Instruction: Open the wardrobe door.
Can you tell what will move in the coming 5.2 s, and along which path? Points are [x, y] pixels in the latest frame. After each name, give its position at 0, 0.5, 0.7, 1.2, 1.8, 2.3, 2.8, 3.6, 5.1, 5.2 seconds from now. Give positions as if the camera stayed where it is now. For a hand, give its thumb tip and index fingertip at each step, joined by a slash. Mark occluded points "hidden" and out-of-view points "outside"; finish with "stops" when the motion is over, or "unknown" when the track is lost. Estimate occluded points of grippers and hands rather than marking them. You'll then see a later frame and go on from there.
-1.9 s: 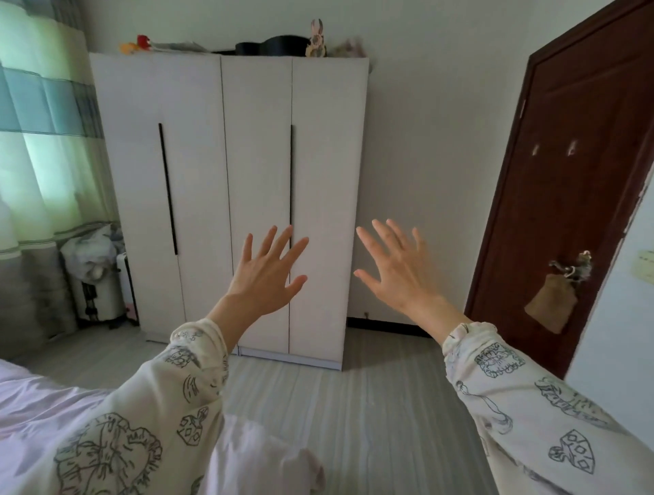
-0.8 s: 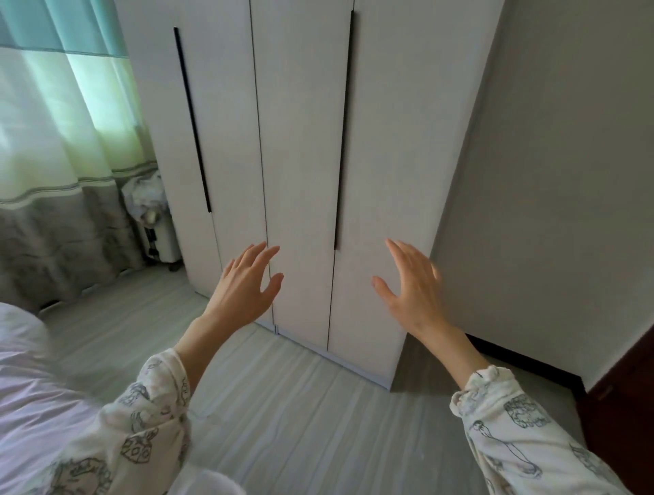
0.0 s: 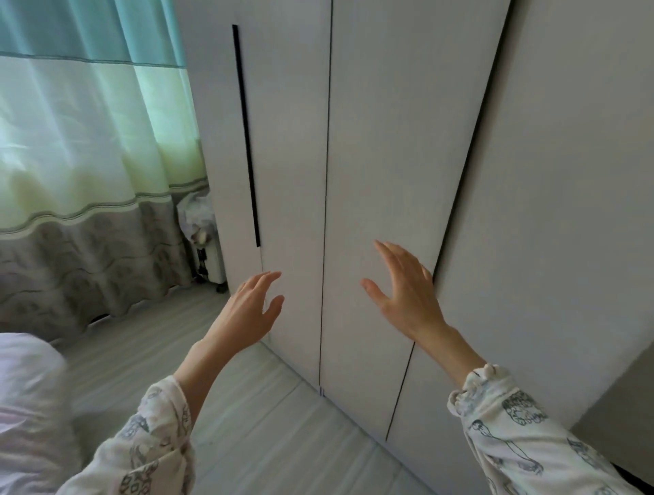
white wardrobe door with long black handle: [224, 148] [224, 148] [224, 148] [224, 148] [224, 148] [234, 141] [211, 152] [207, 150] [193, 143] [193, 143]
left hand: [282, 295]/[276, 269] [224, 215]/[221, 200] [217, 203]/[215, 190] [214, 170]/[217, 161] [234, 148]/[233, 137] [240, 151]/[247, 144] [199, 154]/[208, 148] [148, 159]/[159, 148] [203, 141]/[209, 139] [221, 136]/[228, 133]
right hand: [364, 277]/[377, 240] [278, 196]/[284, 172] [261, 184]/[265, 162] [242, 151]/[248, 136] [264, 154]/[261, 127] [263, 151]/[259, 125] [252, 149]/[255, 131] [167, 158]/[163, 144] [232, 141]/[235, 127] [247, 146]/[252, 130]

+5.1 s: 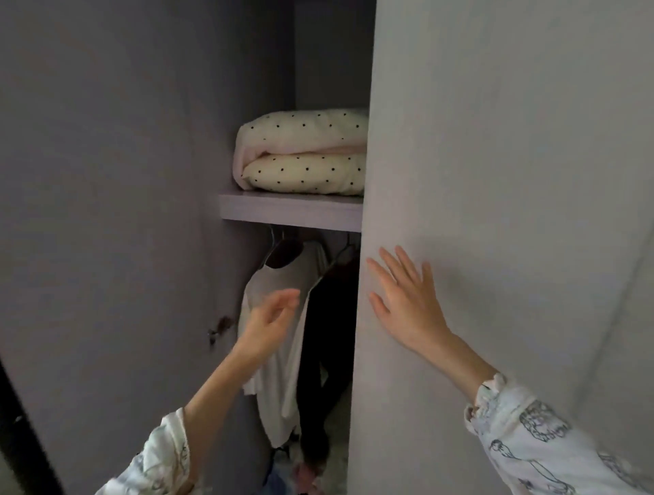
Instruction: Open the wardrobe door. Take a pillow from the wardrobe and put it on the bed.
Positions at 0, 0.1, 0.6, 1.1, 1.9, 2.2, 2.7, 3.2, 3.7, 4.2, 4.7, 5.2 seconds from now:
plain white wardrobe door: [501, 245] [501, 245] [496, 231] [475, 281] [572, 420] outside outside outside stops
cream polka-dot pillow with pink underside: [317, 133] [317, 133] [317, 133] [317, 133] [317, 133] [317, 133] [317, 133] [317, 133] [317, 133] [317, 133] [384, 108] [377, 92]
left hand: [294, 300]/[302, 292] [331, 279]/[338, 269] [372, 259]/[382, 228] [346, 305]/[366, 262] outside/[542, 445] outside outside [489, 402]/[517, 383] [353, 201]/[368, 190] [380, 136]/[386, 105] [377, 149]/[390, 107] [382, 123]/[381, 88]
right hand: [371, 291]/[368, 257] [401, 294]/[401, 258] [431, 295]/[429, 248] [382, 337]/[411, 285] outside/[539, 484] outside unknown

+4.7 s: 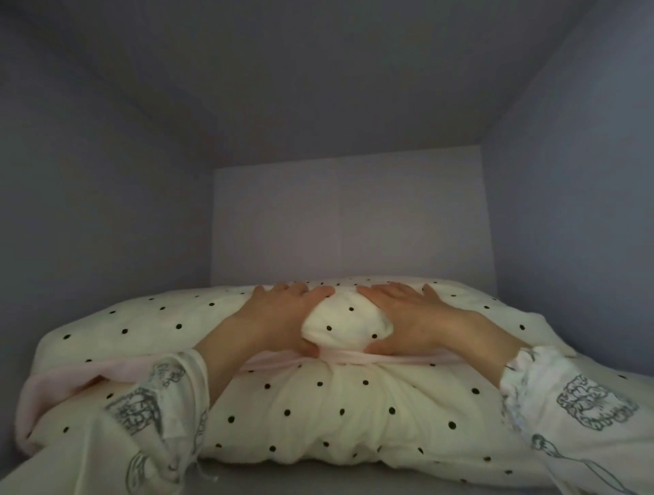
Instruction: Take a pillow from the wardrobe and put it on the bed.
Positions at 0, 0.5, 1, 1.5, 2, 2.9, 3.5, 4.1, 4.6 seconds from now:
cream polka-dot pillow with pink underside: [322, 316] [315, 291] [310, 293] [308, 247] [299, 216] outside outside outside outside
left hand: [319, 353]/[332, 284] [322, 313]/[316, 260] [281, 295]/[292, 262] [269, 256]/[283, 213] [250, 224]/[286, 147] outside outside/[322, 458] [345, 328]/[329, 268] [279, 388]/[242, 318]
right hand: [361, 350]/[356, 282] [351, 285]/[355, 252] [342, 323]/[342, 250] [362, 252]/[346, 224] [432, 238]/[418, 168] outside outside/[387, 412] outside/[389, 420] outside/[364, 446]

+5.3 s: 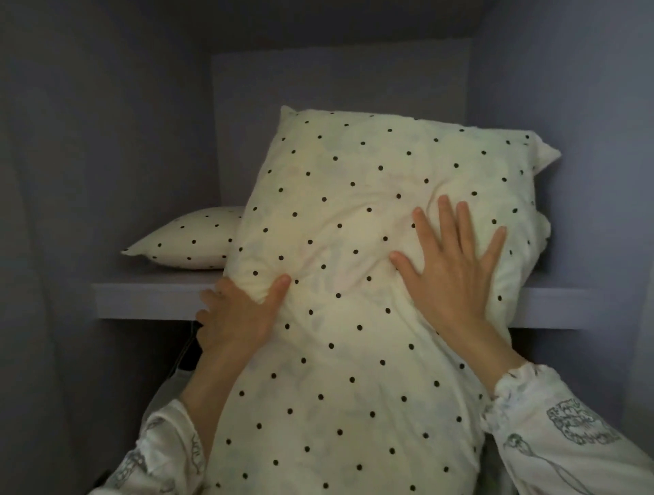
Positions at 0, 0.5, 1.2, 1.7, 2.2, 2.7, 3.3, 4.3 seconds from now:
cream polka-dot pillow with pink underside: [358, 311] [355, 315] [362, 427] outside hidden hidden hidden hidden
left hand: [288, 277]/[224, 282] [288, 275]/[227, 279] [260, 358]/[221, 334] outside unknown
right hand: [392, 251]/[419, 210] [436, 302]/[484, 299] [480, 376]/[525, 362] unknown

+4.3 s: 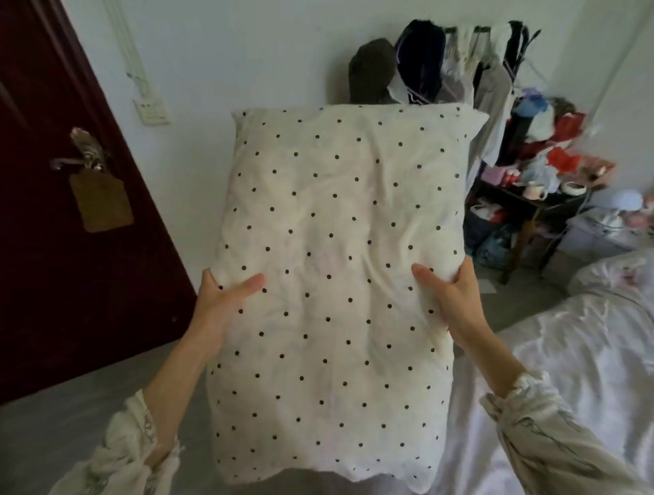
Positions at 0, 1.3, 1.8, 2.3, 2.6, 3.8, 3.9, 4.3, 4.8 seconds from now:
cream polka-dot pillow with pink underside: [337, 286] [479, 147] [537, 134] [599, 125] outside outside outside outside outside
left hand: [268, 276]/[237, 261] [447, 137]/[435, 130] [506, 125]/[495, 121] [569, 118]/[559, 114] [625, 111]/[615, 107] outside outside outside outside
right hand: [414, 265]/[441, 249] [532, 149]/[557, 144] [586, 130]/[609, 129] [650, 123]/outside outside outside outside outside outside

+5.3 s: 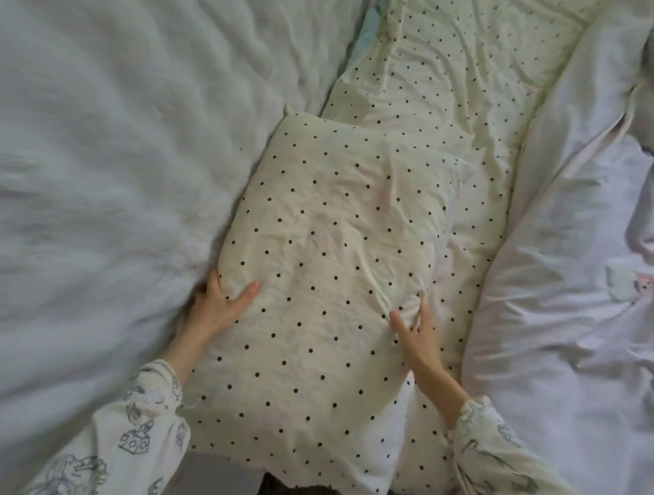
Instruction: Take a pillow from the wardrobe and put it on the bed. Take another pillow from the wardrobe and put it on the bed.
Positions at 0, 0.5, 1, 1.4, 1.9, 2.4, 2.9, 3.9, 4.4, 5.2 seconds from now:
cream polka-dot pillow with pink underside: [322, 291] [319, 306] [295, 301] [294, 303] [309, 272] [312, 257] [300, 289] outside hidden hidden
left hand: [260, 281]/[218, 267] [259, 296]/[214, 272] [243, 290]/[188, 262] [237, 282]/[196, 260] [293, 169]/[263, 167] [291, 205]/[280, 167] [263, 331]/[261, 295] outside unknown
right hand: [391, 309]/[418, 294] [377, 331]/[397, 326] [355, 338]/[364, 329] [370, 306]/[374, 307] [411, 217]/[420, 231] [379, 242]/[417, 227] [335, 353]/[374, 316] outside unknown

